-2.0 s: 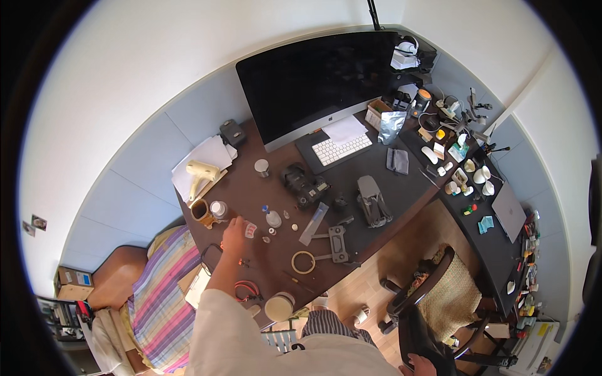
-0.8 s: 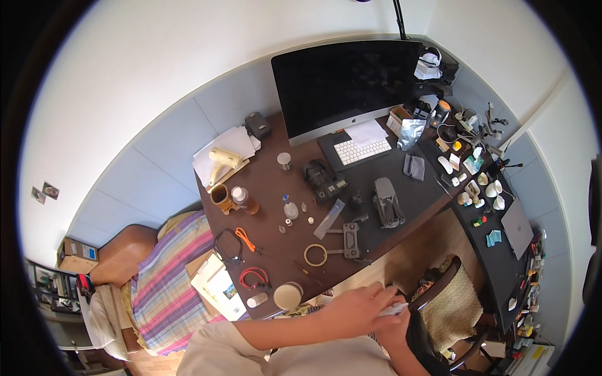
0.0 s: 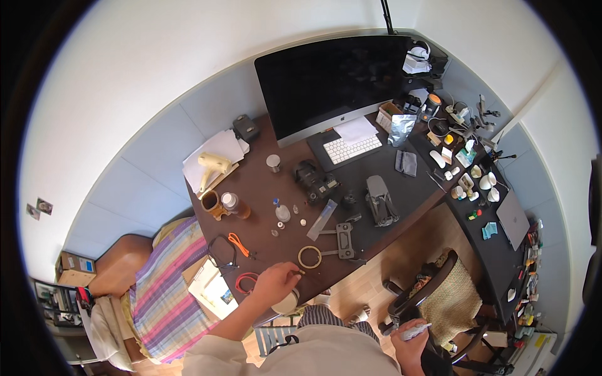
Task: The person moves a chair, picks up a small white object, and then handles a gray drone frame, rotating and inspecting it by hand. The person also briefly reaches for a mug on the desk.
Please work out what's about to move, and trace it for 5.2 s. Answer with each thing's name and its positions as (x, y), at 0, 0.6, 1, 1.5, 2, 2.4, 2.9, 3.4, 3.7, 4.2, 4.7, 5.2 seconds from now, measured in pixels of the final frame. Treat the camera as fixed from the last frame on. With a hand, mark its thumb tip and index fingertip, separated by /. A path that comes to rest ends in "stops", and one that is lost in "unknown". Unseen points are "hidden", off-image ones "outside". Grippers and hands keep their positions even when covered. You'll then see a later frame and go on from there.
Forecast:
small white and pink plastic packet: (414, 331) (408, 336) (396, 335) (398, 332) (384, 350) (385, 347) (390, 347) (392, 283) (411, 243) (411, 225) (387, 186) (398, 180)
thin dark cleaning brush: (310, 275) (309, 276) (327, 285) (357, 299) (394, 315) (395, 325) (407, 327) (407, 268) (422, 230) (419, 213) (385, 176) (389, 179)
gray drone remote controller: (344, 241) (344, 241) (344, 241) (344, 241) (344, 241) (344, 241) (339, 233) (341, 236) (327, 240) (322, 235) (319, 231) (313, 222)
left hand: (299, 278)/(296, 273) (298, 270)/(299, 269) (304, 278)/(304, 276) (314, 279)/(317, 271) (391, 323)/(389, 318) (357, 267)/(350, 259) (349, 244)/(329, 239) (346, 251)/(330, 240) (338, 254)/(320, 246) (333, 246)/(318, 244) (333, 240)/(316, 241) (329, 226)/(307, 229)
right hand: (392, 333)/(409, 327) (387, 336)/(403, 331) (381, 334)/(395, 332) (385, 334)/(399, 329) (368, 355)/(379, 336) (370, 353)/(379, 331) (377, 351)/(388, 335) (383, 291)/(393, 278) (405, 251)/(413, 244) (407, 233)/(417, 220) (395, 197)/(399, 186) (386, 189)/(389, 178)

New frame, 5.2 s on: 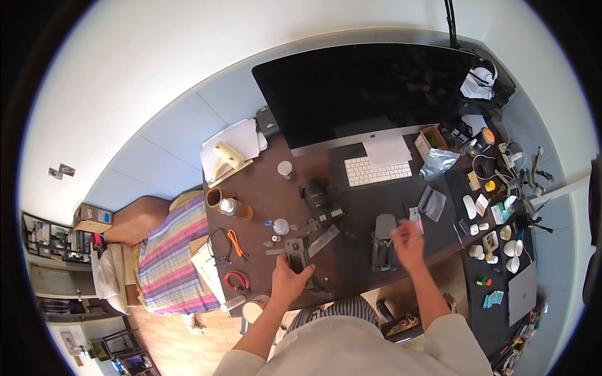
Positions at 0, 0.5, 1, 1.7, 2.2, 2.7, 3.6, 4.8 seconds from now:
gray drone remote controller: (297, 256) (290, 249) (270, 258) (283, 254) (278, 247) (245, 254) (240, 274) (247, 284)
left hand: (312, 264)/(293, 257) (305, 255)/(299, 257) (293, 267)/(275, 257) (302, 268)/(260, 242) (278, 306)/(258, 273) (271, 306)/(264, 278) (262, 317)/(257, 285) (266, 316)/(257, 289)
right hand: (394, 237)/(402, 225) (317, 302)/(324, 271) (314, 305)/(314, 288) (311, 286)/(307, 275) (303, 293)/(297, 278) (284, 304)/(282, 295) (274, 310)/(276, 303) (275, 314)/(276, 313)

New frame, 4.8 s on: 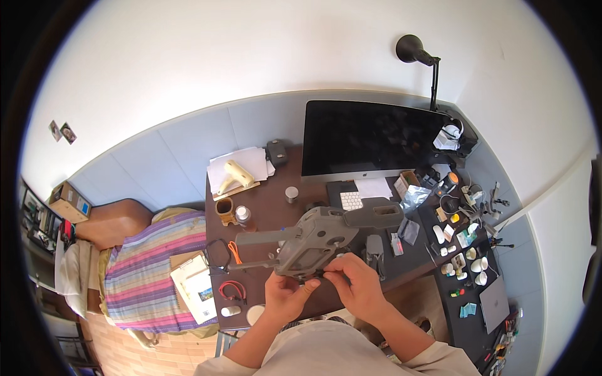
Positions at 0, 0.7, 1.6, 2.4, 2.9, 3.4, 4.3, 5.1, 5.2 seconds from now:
gray drone remote controller: (310, 244) (311, 251) (305, 243) (326, 245) (316, 238) (340, 251) (310, 240) (292, 242) (296, 241)
left hand: (316, 281)/(307, 258) (316, 285)/(310, 262) (317, 289)/(312, 264) (327, 293)/(318, 269) (320, 288)/(315, 268) (304, 285)/(310, 270) (245, 236)/(277, 225) (226, 233)/(262, 223) (229, 229)/(263, 220)
right hand: (327, 274)/(331, 270) (333, 278)/(336, 274) (331, 284)/(333, 279) (346, 295)/(336, 274) (339, 289)/(338, 277) (371, 251)/(353, 226) (338, 236)/(322, 235) (321, 240)/(308, 239) (325, 236)/(311, 234)

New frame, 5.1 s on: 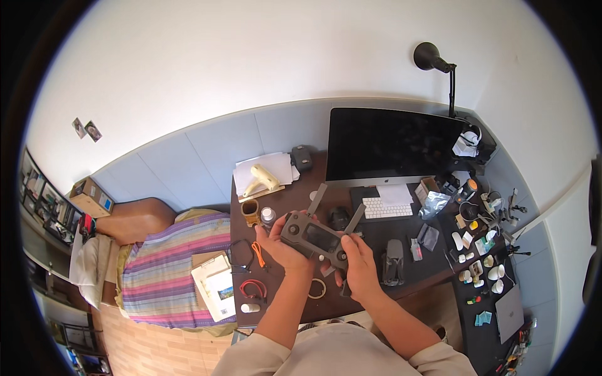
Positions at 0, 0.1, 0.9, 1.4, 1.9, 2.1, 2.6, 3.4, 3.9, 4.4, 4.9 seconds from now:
gray drone remote controller: (319, 239) (322, 238) (343, 267) (352, 270) (350, 268) (345, 269) (330, 269) (330, 272) (327, 253) (329, 245) (308, 231)
left hand: (257, 228)/(290, 220) (259, 224)/(292, 217) (328, 267)/(333, 255) (336, 275)/(338, 257) (337, 276)/(338, 257) (334, 277)/(335, 260) (317, 274)/(319, 261) (318, 276)/(323, 268) (315, 257)/(330, 253) (320, 254)/(333, 245) (300, 239)/(314, 225)
right hand: (346, 238)/(334, 237) (350, 234)/(337, 233) (384, 229)/(354, 247) (396, 231)/(359, 238) (392, 228)/(360, 238) (382, 230)/(355, 241) (365, 271)/(356, 273) (350, 287)/(349, 284) (350, 278)/(350, 265) (344, 268)/(343, 256) (338, 250)/(344, 247)

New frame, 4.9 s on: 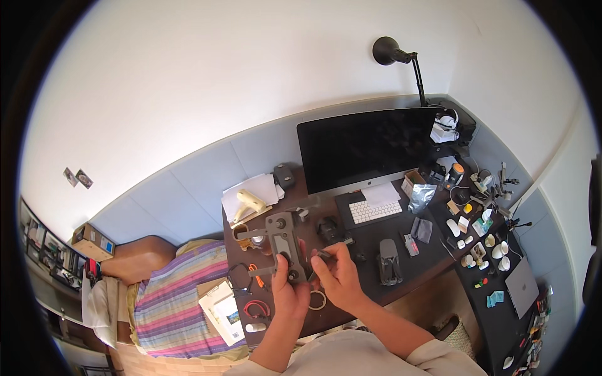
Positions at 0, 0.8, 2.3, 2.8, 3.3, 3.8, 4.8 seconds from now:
gray drone remote controller: (284, 247) (279, 252) (282, 253) (284, 261) (290, 262) (292, 260) (284, 258)
left hand: (278, 256)/(291, 241) (290, 268)/(268, 254) (290, 267)/(277, 254) (269, 268)/(290, 257) (273, 270)/(297, 260) (275, 269)/(300, 259) (291, 272)/(277, 256)
right hand: (314, 261)/(322, 257) (294, 240)/(309, 251) (294, 237)/(299, 236) (309, 249)/(308, 241) (299, 244)/(301, 236) (304, 243)/(306, 236) (305, 247)/(302, 238)

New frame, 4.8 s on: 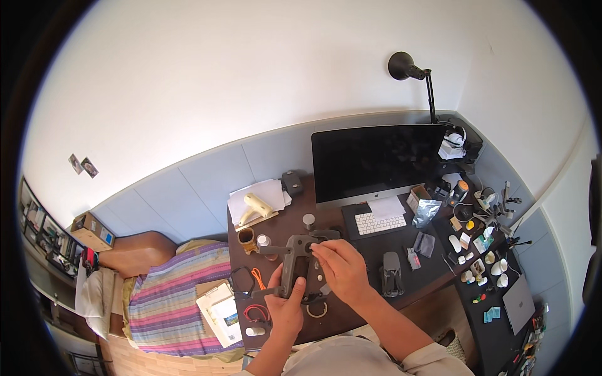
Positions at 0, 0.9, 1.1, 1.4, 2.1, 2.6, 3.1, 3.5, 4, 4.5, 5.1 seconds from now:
gray drone remote controller: (296, 265) (300, 267) (299, 268) (299, 269) (300, 271) (295, 272) (310, 276) (291, 266) (320, 266) (328, 269) (321, 289)
left hand: (302, 279)/(287, 263) (309, 280)/(295, 266) (307, 281)/(294, 268) (307, 282)/(294, 268) (306, 283)/(295, 270) (294, 283)/(292, 270) (307, 285)/(314, 272) (291, 271)/(300, 264) (319, 274)/(320, 265) (329, 280)/(327, 267) (321, 294)/(316, 281)
right hand: (318, 255)/(316, 246) (315, 252)/(327, 256) (315, 254)/(327, 257) (314, 254)/(326, 255) (317, 261)/(329, 259) (330, 235)/(338, 240) (328, 240)/(304, 253) (352, 246)/(332, 245) (350, 246)/(334, 244) (352, 249)/(326, 253) (337, 277)/(328, 272)

